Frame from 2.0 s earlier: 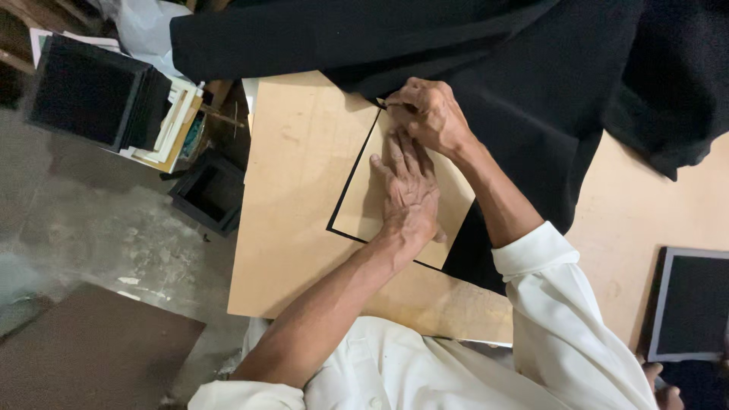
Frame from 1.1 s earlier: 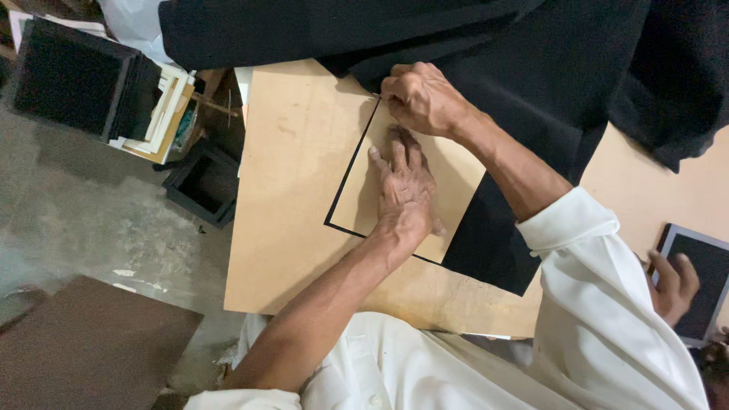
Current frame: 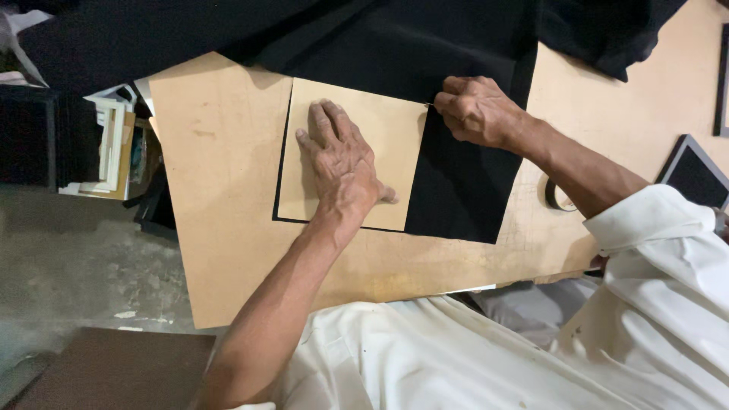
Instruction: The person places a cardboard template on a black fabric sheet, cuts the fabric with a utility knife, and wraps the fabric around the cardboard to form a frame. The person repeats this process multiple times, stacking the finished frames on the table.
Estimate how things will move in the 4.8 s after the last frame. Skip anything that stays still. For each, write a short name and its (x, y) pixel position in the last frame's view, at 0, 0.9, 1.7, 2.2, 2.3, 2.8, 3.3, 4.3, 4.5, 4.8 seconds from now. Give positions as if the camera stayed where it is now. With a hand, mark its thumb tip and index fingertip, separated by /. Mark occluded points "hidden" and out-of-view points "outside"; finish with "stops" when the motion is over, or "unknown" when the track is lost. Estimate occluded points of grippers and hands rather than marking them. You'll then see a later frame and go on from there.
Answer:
square tan cardboard template: (352, 156) (352, 156) (352, 156) (352, 156) (352, 156) (341, 174) (306, 202) (278, 220) (276, 215) (267, 216)
small metal cutting blade: (431, 105) (431, 106) (423, 146) (409, 240) (421, 237) (406, 206) (401, 228) (415, 240) (419, 213) (427, 159)
large black fabric sheet: (382, 34) (382, 34) (382, 34) (382, 34) (382, 34) (382, 34) (382, 34) (380, 40) (363, 36) (349, 32)
left hand: (394, 199)/(338, 117) (376, 226)/(404, 129) (377, 226)/(405, 129) (377, 219)/(404, 128) (382, 215)/(390, 128) (296, 175)/(288, 174) (258, 209)/(247, 201) (235, 233)/(237, 202) (229, 231)/(231, 200) (219, 227)/(196, 187)
right hand: (449, 109)/(454, 114) (432, 114)/(435, 107) (423, 154)/(426, 155) (408, 252)/(411, 248) (420, 247)/(424, 242) (399, 215)/(397, 207) (399, 234)/(398, 233) (414, 244)/(414, 243) (421, 215)/(427, 206) (437, 157)/(437, 153)

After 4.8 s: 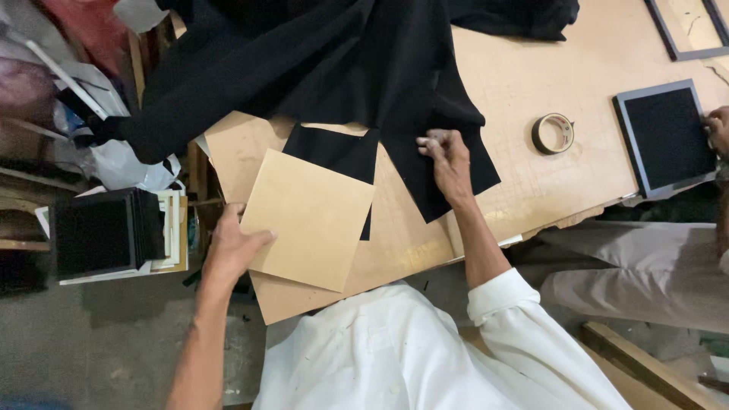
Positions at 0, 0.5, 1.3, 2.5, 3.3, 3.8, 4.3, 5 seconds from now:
small metal cutting blade: (424, 142) (497, 113) (421, 132) (435, 151) (356, 164) (347, 202) (450, 196) (454, 195)
large black fabric sheet: (336, 59) (337, 45) (346, 57) (333, 50) (337, 34) (340, 22) (358, 47) (358, 47)
left hand: (271, 233)/(248, 207) (361, 128)/(368, 100) (428, 124)/(432, 78) (402, 67)/(383, 17) unknown
right hand: (430, 138)/(430, 135) (494, 115)/(498, 115) (423, 141)/(424, 134) (433, 157)/(433, 155) (360, 167)/(360, 169) (358, 207)/(351, 197) (450, 204)/(453, 196) (398, 200)/(413, 169)

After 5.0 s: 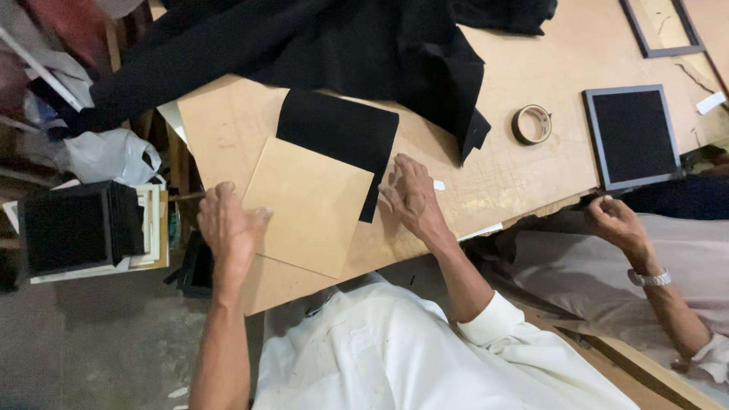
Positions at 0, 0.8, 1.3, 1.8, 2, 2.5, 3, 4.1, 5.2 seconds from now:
square tan cardboard template: (305, 206) (303, 218) (296, 204) (297, 211) (285, 203) (276, 195) (240, 201) (280, 201) (280, 201)
large black fabric sheet: (330, 40) (330, 40) (330, 40) (330, 40) (330, 40) (374, 27) (329, 59) outside (384, 58)
black fabric square: (338, 139) (323, 160) outside hidden hidden hidden hidden hidden hidden
left hand: (273, 213)/(236, 189) (264, 217)/(247, 206) (255, 199)/(251, 196) (250, 216)/(243, 216) (240, 219)/(232, 221) (225, 196)/(221, 195) (188, 197)/(187, 198) (342, 63)/(339, 88) (414, 211)/(415, 193)
right hand: (381, 189)/(396, 158) (374, 169)/(364, 150) (534, 4)/outside unknown

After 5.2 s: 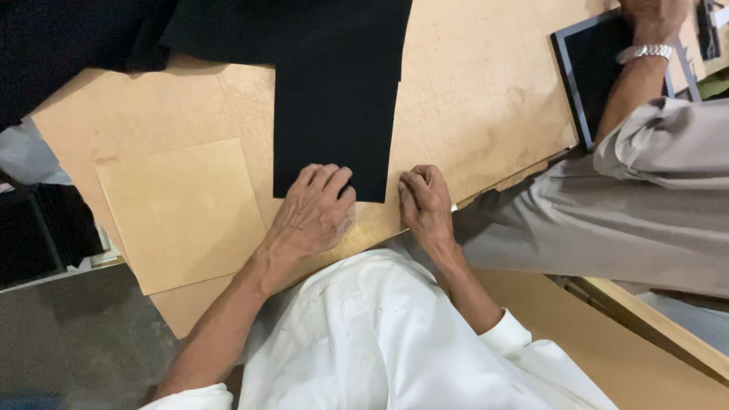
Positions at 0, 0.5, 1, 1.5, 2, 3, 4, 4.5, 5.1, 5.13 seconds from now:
square tan cardboard template: (185, 214) (185, 214) (185, 214) (185, 214) (194, 214) (342, 134) stops
small metal cutting blade: (374, 170) (374, 170) (370, 171) (304, 244) (289, 234) (413, 178) stops
large black fabric sheet: (251, 28) (248, 44) (233, 39) outside stops
left hand: (346, 208)/(344, 188) (339, 162)/(337, 161) (344, 169)/(343, 165) (152, 259)/(111, 253) (159, 271)/(144, 248) (283, 173)/(278, 156) stops
right hand: (403, 185)/(404, 175) (397, 187)/(398, 175) (386, 176)/(379, 157) (315, 252)/(314, 241) (286, 242)/(287, 227) (407, 186)/(410, 181) (404, 184)/(407, 180) (403, 182)/(403, 175) (407, 186)/(409, 182) (407, 186)/(410, 183)

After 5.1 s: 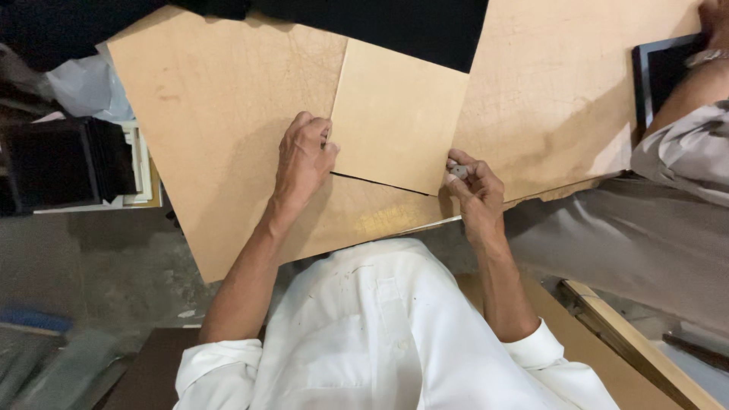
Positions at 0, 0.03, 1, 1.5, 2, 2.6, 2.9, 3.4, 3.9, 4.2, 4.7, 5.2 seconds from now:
square tan cardboard template: (398, 117) (399, 117) (393, 119) (393, 119) (393, 119) (393, 119) (393, 119) (393, 119) (393, 119) (394, 132) (524, 170) (502, 158)
small metal cutting blade: (459, 171) (457, 170) (487, 118) (374, 24) (351, 31) (348, 35) (373, 42) (469, 76) (503, 82) stops
black fabric square: hidden hidden hidden hidden hidden hidden hidden hidden hidden hidden (400, 120) (372, 136)
left hand: (332, 145)/(328, 132) (332, 145)/(328, 131) (421, 147)/(389, 92) (420, 147)/(386, 70) (420, 144)/(384, 75) (423, 148)/(387, 75) (421, 146)/(384, 70) (426, 149)/(386, 71) (399, 141)/(344, 93) (369, 155)/(326, 137) (363, 141)/(336, 135) (317, 154)/(303, 148)
right hand: (450, 178)/(454, 174) (450, 178)/(455, 175) (480, 130)/(482, 118) (388, 38)/(384, 27) (367, 42)/(359, 28) (376, 43)/(365, 41) (392, 49)/(385, 49) (487, 83)/(477, 80) (495, 113)/(500, 94) (447, 164)/(462, 142) (582, 203)/(596, 190) (566, 191)/(575, 180)

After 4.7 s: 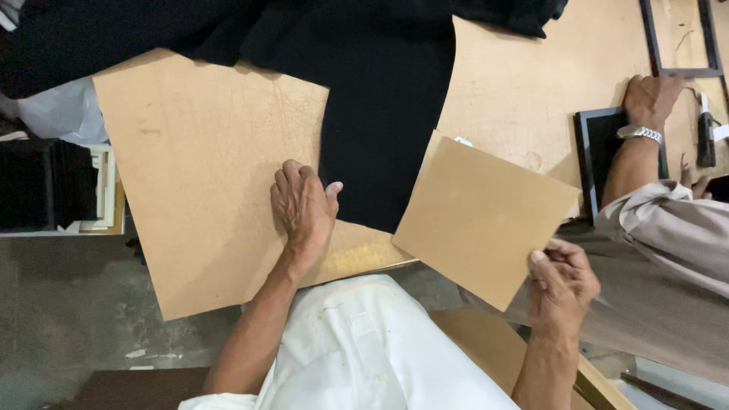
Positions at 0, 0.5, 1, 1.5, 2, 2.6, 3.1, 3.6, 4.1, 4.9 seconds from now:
square tan cardboard template: (485, 220) (466, 208) (384, 201) (380, 203) (339, 207) (416, 92) (353, 1) (359, 14) (372, 146) (305, 212)
black fabric square: (374, 169) (347, 182) (323, 167) (318, 163) (366, 145) (340, 192) (308, 230) (91, 320) hidden hidden
left hand: (338, 186)/(312, 179) (292, 196)/(279, 189) (292, 197)/(282, 186) (288, 196)/(280, 189) (278, 203)/(277, 196) (293, 206)/(281, 175) (251, 264)/(258, 233) (29, 304)/(44, 287) outside (225, 115)/(236, 91)
right hand: (535, 253)/(548, 241) (522, 241)/(529, 231) (436, 228)/(441, 225) (432, 231)/(439, 223) (398, 228)/(398, 223) (468, 138)/(474, 130) (391, 44)/(400, 38) (414, 62)/(411, 46) (396, 138)/(399, 123) (365, 204)/(369, 193)

